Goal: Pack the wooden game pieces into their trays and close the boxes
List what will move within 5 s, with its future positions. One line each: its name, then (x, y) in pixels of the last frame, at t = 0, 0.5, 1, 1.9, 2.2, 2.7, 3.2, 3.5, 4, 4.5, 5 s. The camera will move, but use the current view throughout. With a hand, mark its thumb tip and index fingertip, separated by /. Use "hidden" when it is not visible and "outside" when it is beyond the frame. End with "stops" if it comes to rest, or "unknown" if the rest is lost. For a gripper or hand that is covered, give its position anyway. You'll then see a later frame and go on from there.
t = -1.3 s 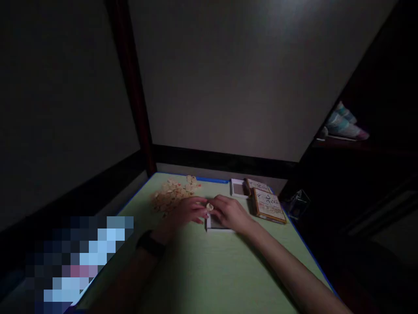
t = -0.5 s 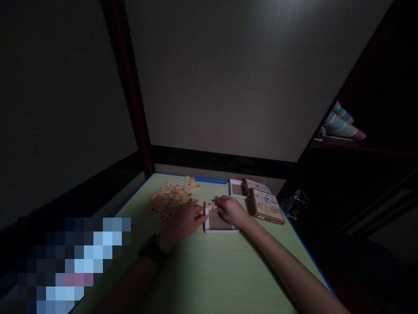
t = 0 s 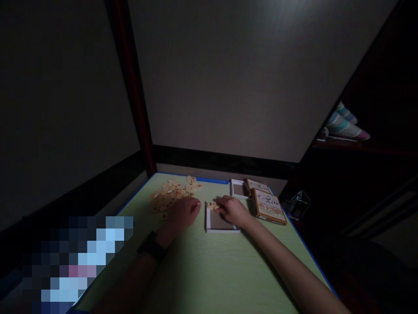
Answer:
left hand: (198, 204)/(199, 209) (164, 193)/(167, 191) (153, 203)/(156, 203) (164, 205)/(170, 208) (163, 202)/(168, 205) (162, 206)/(166, 208) (162, 208)/(164, 211) (161, 208)/(163, 210) (167, 205)/(169, 204) (166, 201)/(167, 204) (166, 201)/(168, 203)

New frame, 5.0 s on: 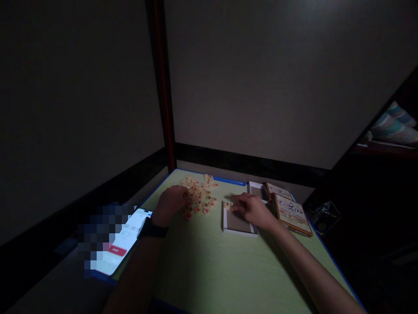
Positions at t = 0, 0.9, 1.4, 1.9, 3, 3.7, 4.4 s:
left hand: (185, 196)/(186, 198) (190, 195)/(195, 193) (190, 196)/(196, 196) unknown
right hand: (237, 208)/(229, 200) (207, 192)/(200, 188) (207, 192)/(199, 191) (204, 194)/(200, 195) (206, 199)/(202, 202) (209, 196)/(200, 198) (214, 195)/(206, 197)

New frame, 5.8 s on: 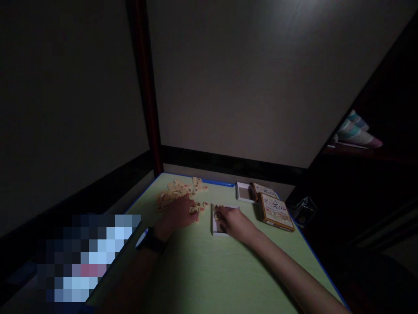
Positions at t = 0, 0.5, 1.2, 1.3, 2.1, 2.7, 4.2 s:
left hand: (196, 212)/(194, 211) (197, 212)/(193, 212) (192, 207)/(192, 211) (191, 208)/(192, 211) (194, 215)/(194, 212) (193, 212)/(191, 211) (215, 207)/(216, 210)
right hand: (220, 221)/(216, 217) (219, 220)/(219, 219) (221, 221)/(220, 222) (220, 221)/(221, 223) (222, 224)/(223, 226) (231, 223)/(228, 227) (216, 213)/(214, 210)

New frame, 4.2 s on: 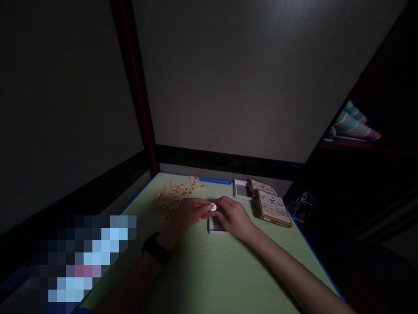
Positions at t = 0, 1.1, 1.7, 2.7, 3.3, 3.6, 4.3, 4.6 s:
left hand: (212, 206)/(213, 208) (210, 219)/(205, 226) (213, 217)/(206, 226) (178, 193)/(184, 189) (170, 189)/(176, 189) (163, 192)/(166, 189) (172, 221)/(173, 223) (173, 205)/(175, 208)
right hand: (213, 211)/(211, 208) (219, 216)/(212, 212) (218, 216)/(214, 213) (232, 194)/(230, 197) stops

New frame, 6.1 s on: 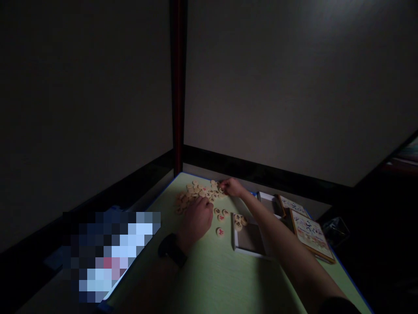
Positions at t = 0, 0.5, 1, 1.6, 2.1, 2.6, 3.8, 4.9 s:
round wooden chess piece: hidden hidden hidden (219, 190) (217, 188) (229, 205) (230, 212) (231, 216)
left hand: (210, 210)/(211, 212) (210, 210)/(212, 212) (211, 210)/(212, 212) (211, 210)/(212, 212) (210, 206)/(213, 206) (229, 201)/(231, 204) (233, 219)/(233, 211) (235, 224)/(235, 213)
right hand: (224, 189)/(222, 193) (223, 191)/(219, 194) (217, 194)/(214, 196) (224, 193)/(216, 196) (220, 192)/(215, 187) (234, 209)/(228, 204) (248, 234)/(246, 233) (244, 232)/(244, 230)

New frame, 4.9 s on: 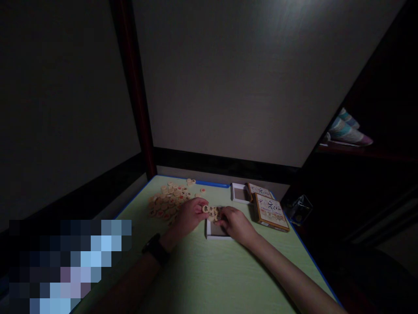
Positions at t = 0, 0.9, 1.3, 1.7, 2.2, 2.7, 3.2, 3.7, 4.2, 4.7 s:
round wooden chess piece: (206, 208) (208, 211) (211, 215) stops
left hand: (208, 215)/(208, 206) (207, 213)/(200, 219) (207, 218)/(201, 225) (207, 219)/(201, 226) (207, 218)/(201, 226) (203, 212)/(201, 222) (197, 207)/(196, 211) (195, 209)/(196, 211) (195, 210)/(197, 214) (196, 213)/(198, 216)
right hand: (219, 221)/(219, 220) (221, 216)/(216, 215) (220, 221)/(213, 216) (220, 220)/(213, 214) (220, 221)/(212, 211) (221, 221)/(213, 210) (228, 205)/(224, 201) stops

